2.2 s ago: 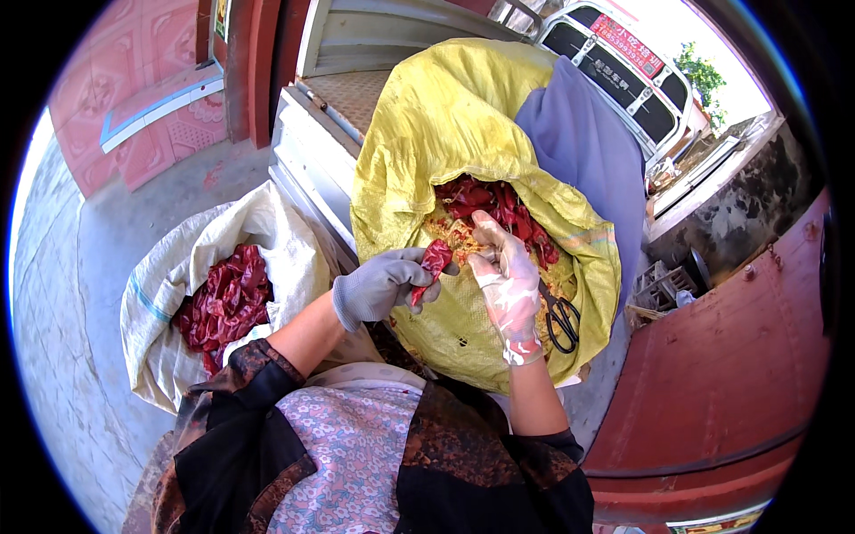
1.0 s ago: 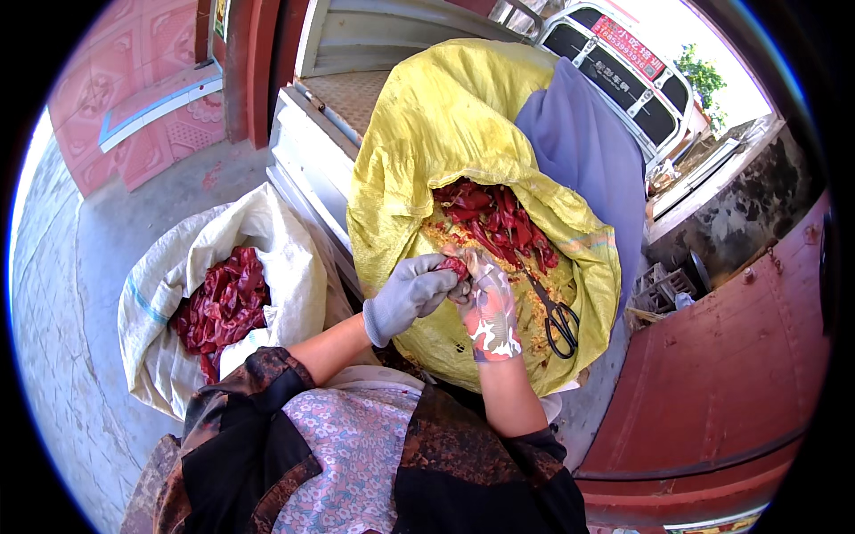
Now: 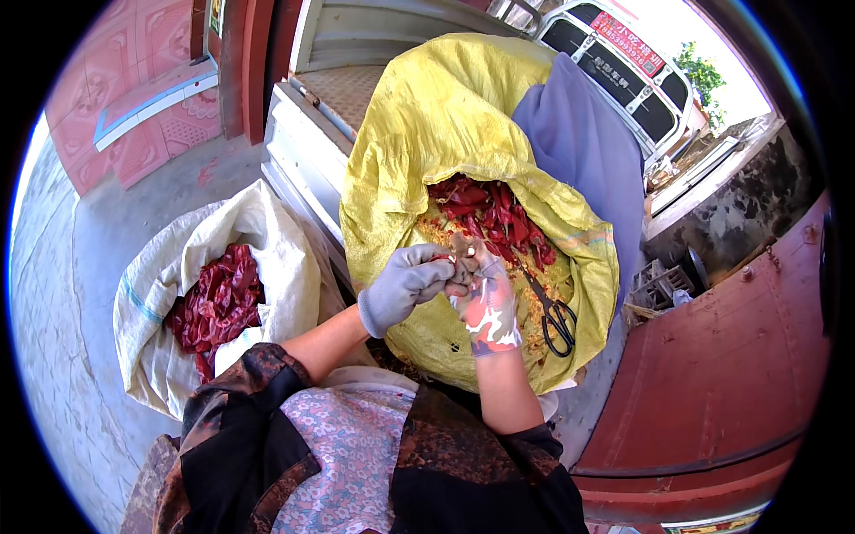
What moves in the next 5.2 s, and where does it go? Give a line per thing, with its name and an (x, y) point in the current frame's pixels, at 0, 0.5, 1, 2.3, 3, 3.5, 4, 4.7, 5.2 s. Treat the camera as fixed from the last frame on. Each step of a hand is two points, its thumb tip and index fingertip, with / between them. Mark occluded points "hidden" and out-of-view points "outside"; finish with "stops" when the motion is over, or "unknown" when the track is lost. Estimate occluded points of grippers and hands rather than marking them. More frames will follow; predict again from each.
bunch of dried red chilies: (442, 259) (413, 249) (412, 255) (426, 262) (428, 267) (434, 258) (442, 269) (445, 286) (420, 271)
left hand: (449, 261)/(455, 270) (431, 245)/(421, 262) (440, 254)/(435, 270) (449, 280)/(456, 254) (449, 258)/(455, 260) (458, 264)/(461, 245) (470, 280)/(472, 266) (463, 298)/(469, 290) (435, 267)/(442, 254)
right hand: (484, 242)/(464, 241) (490, 243)/(492, 239) (492, 261)/(500, 261) (508, 243)/(524, 225) (544, 250)/(545, 243) (459, 286)/(458, 276) (464, 263)/(466, 249) (501, 248)/(484, 244) (516, 261)/(516, 248)

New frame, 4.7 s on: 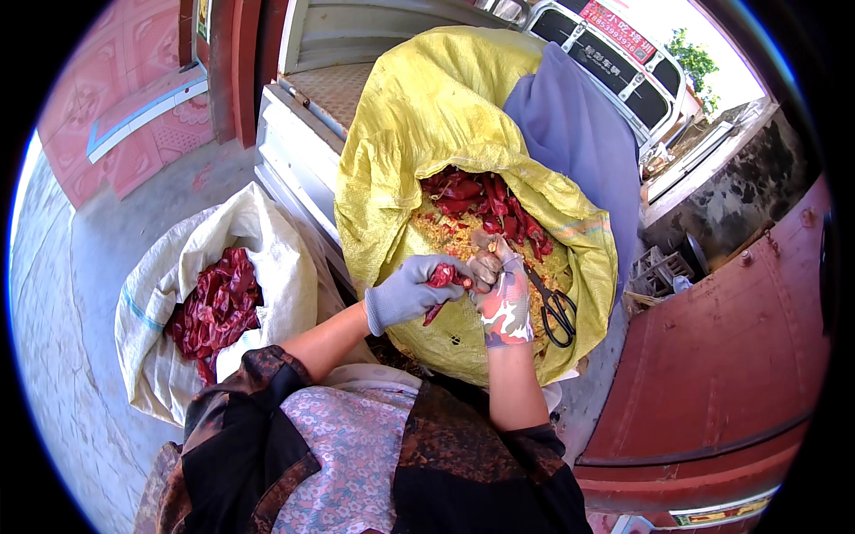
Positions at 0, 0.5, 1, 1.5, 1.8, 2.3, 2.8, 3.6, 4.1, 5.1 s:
black-handled scissors: (549, 300) (549, 300) (549, 300) (549, 300) (549, 300) (549, 300) (549, 300) (552, 304) (553, 305) (493, 298)
bunch of dried red chilies: (442, 280) (417, 267) (412, 270) (424, 267) (432, 266) (433, 267) (437, 266) (422, 268) (426, 270) (425, 276)
left hand: (461, 292)/(466, 284) (431, 262)/(438, 248) (433, 267)/(437, 257) (441, 256)/(455, 251) (449, 257)/(464, 244) (454, 275)/(457, 254) (459, 280)/(464, 267) (445, 271)/(452, 264) (446, 272)/(455, 256) (450, 279)/(459, 277)
right hand: (496, 240)/(480, 237) (513, 253)/(512, 240) (513, 227)/(518, 224) (507, 253)/(513, 245) (457, 284)/(458, 276) (463, 255)/(464, 242) (467, 253)/(465, 256) (530, 298)/(532, 287) (559, 328)/(571, 314) (480, 347)/(512, 292)

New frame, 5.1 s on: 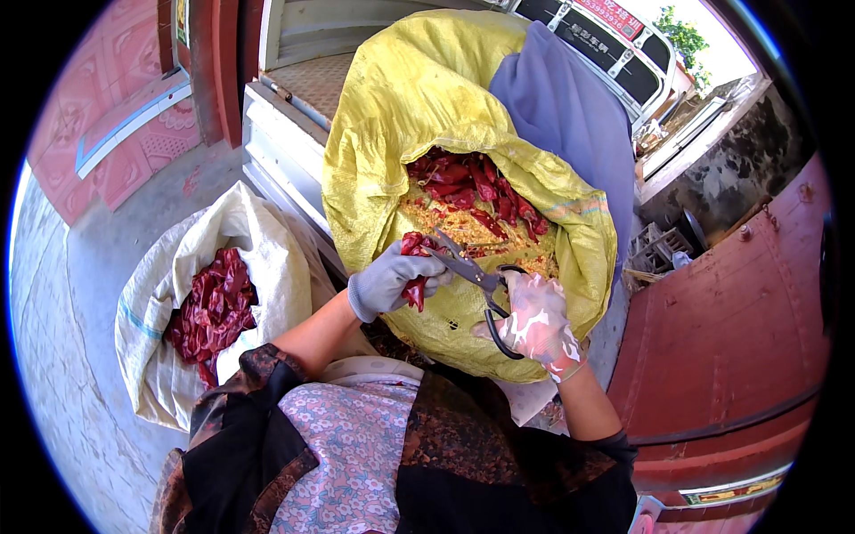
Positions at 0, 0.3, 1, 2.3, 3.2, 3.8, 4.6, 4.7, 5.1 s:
black-handled scissors: (486, 282) (487, 286) (484, 297) (540, 287) (559, 286) stops
white woven sack of chilies: (215, 302) (215, 302) (215, 302) (215, 302) (215, 302) (209, 300) (206, 321) (208, 320) (216, 316)
left hand: (442, 265)/(451, 263) (439, 272)/(446, 273) (441, 279)/(444, 279) (445, 278)/(449, 266) (251, 270)/(238, 241) (271, 228)/(255, 201) (198, 256)/(170, 224) (188, 273)/(160, 239) (171, 336)/(165, 324)
right hand: (478, 333)/(507, 275) (480, 346)/(506, 279) (472, 335)/(507, 304) (524, 307)/(549, 306) (488, 224)/(495, 216) (522, 204)/(522, 207) (327, 244)/(346, 214) (297, 257)/(322, 207) (296, 250)/(291, 258)

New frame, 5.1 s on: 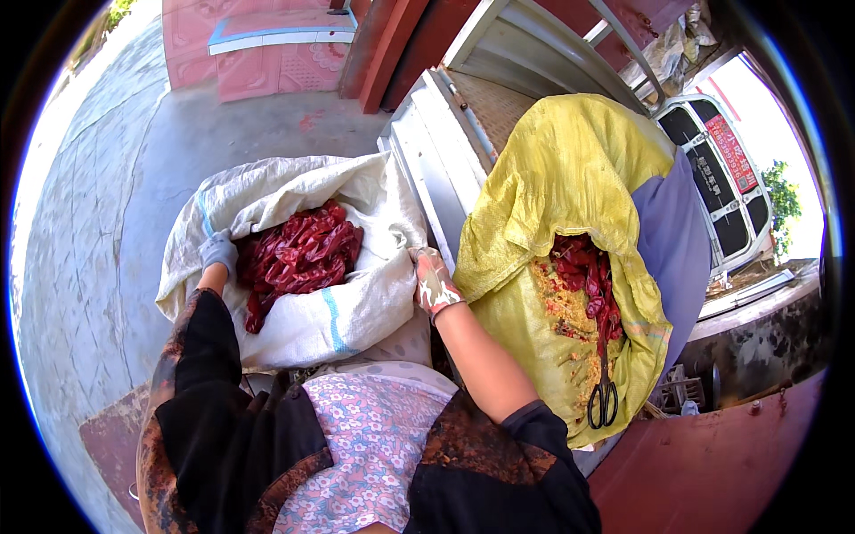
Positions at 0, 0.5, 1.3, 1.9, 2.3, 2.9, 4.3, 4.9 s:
white woven sack of chilies: (294, 259) (297, 208) (293, 253) (296, 267) (294, 269) (299, 260) (313, 249) (309, 248)
left hand: (229, 247)/(228, 233) (191, 85)/(199, 79) (342, 279)/(351, 262) (249, 319)/(246, 316) (249, 274)/(250, 272) (309, 226)/(304, 226) (238, 193)/(236, 193) (513, 219)/(515, 162)
right hand: (408, 246)/(397, 248) (426, 109)/(418, 113) (430, 194)/(422, 182) (461, 215)/(451, 194) (449, 221)/(435, 207) (433, 221)/(421, 212) (430, 254)/(431, 247) (584, 195)/(590, 194)

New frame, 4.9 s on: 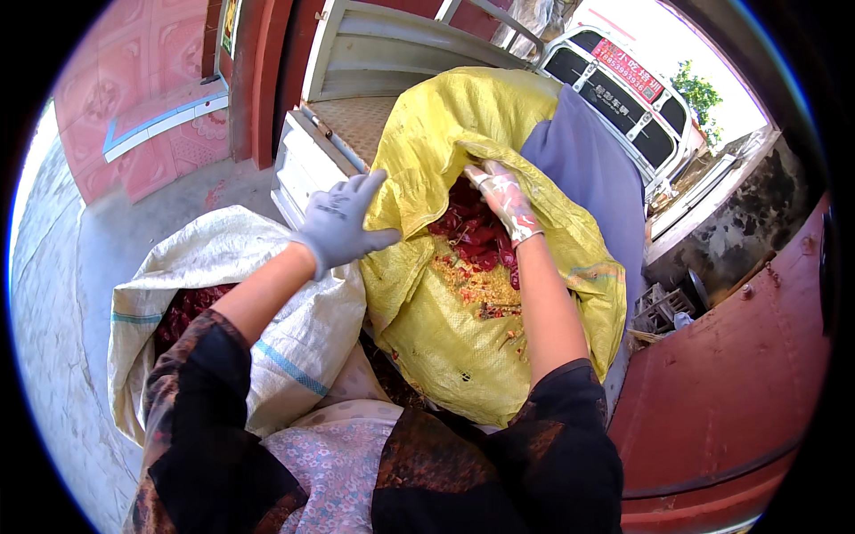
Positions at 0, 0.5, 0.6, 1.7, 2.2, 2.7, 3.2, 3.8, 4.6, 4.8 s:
left hand: (388, 229)/(373, 173) (378, 174)/(375, 175) (378, 168)/(383, 172) (428, 178)/(432, 184) (407, 181)/(392, 171) (401, 201)/(396, 184) (467, 280)/(481, 238) (508, 316)/(522, 280) (516, 320)/(514, 317) (508, 325)/(501, 326)
right hand: (463, 172)/(473, 168) (410, 212)/(424, 168) (424, 216)/(429, 179) (516, 210)/(488, 203) (585, 227)/(574, 239) (585, 273)/(573, 269) (545, 270)/(552, 277) (529, 298)/(522, 308) (519, 305)/(521, 297) (515, 306)/(515, 302)

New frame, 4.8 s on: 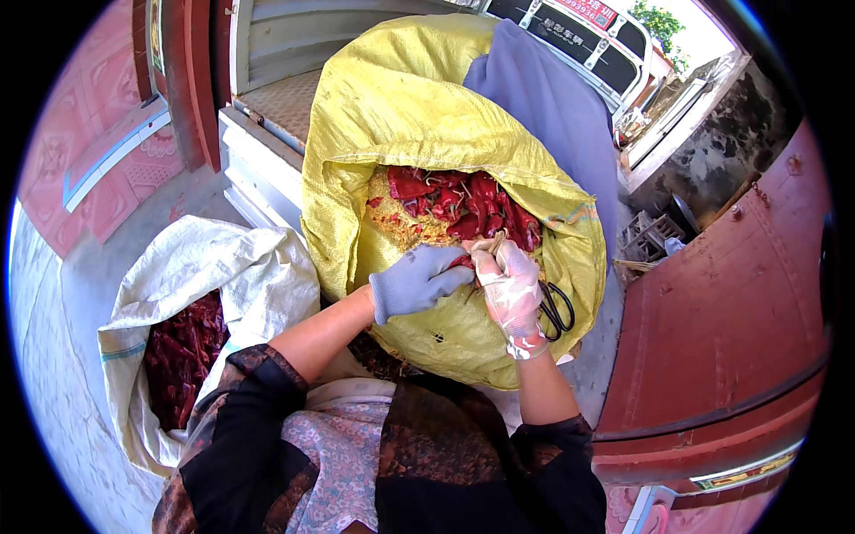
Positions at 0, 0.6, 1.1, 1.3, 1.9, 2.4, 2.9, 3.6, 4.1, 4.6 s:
bunch of dried red chilies: (462, 263) (457, 282) (411, 270) (409, 262) (438, 262) (424, 285) (427, 281) (399, 273) (400, 259) (422, 271)
left hand: (468, 276)/(462, 278) (459, 289)/(458, 296) (425, 283)/(431, 281) (426, 280)/(429, 273) (447, 283)/(449, 253) (450, 302)/(449, 295) (444, 298)/(442, 297) (420, 292)/(420, 287) (427, 276)/(426, 273) (446, 273)/(445, 282)
right hand: (474, 254)/(473, 249) (491, 254)/(473, 251) (470, 253)/(462, 237) (461, 235)/(453, 222) (472, 249)/(472, 238) (448, 280)/(447, 271) (455, 273)/(453, 270) (476, 236)/(466, 218) (476, 237)/(473, 227) (459, 272)/(462, 258)

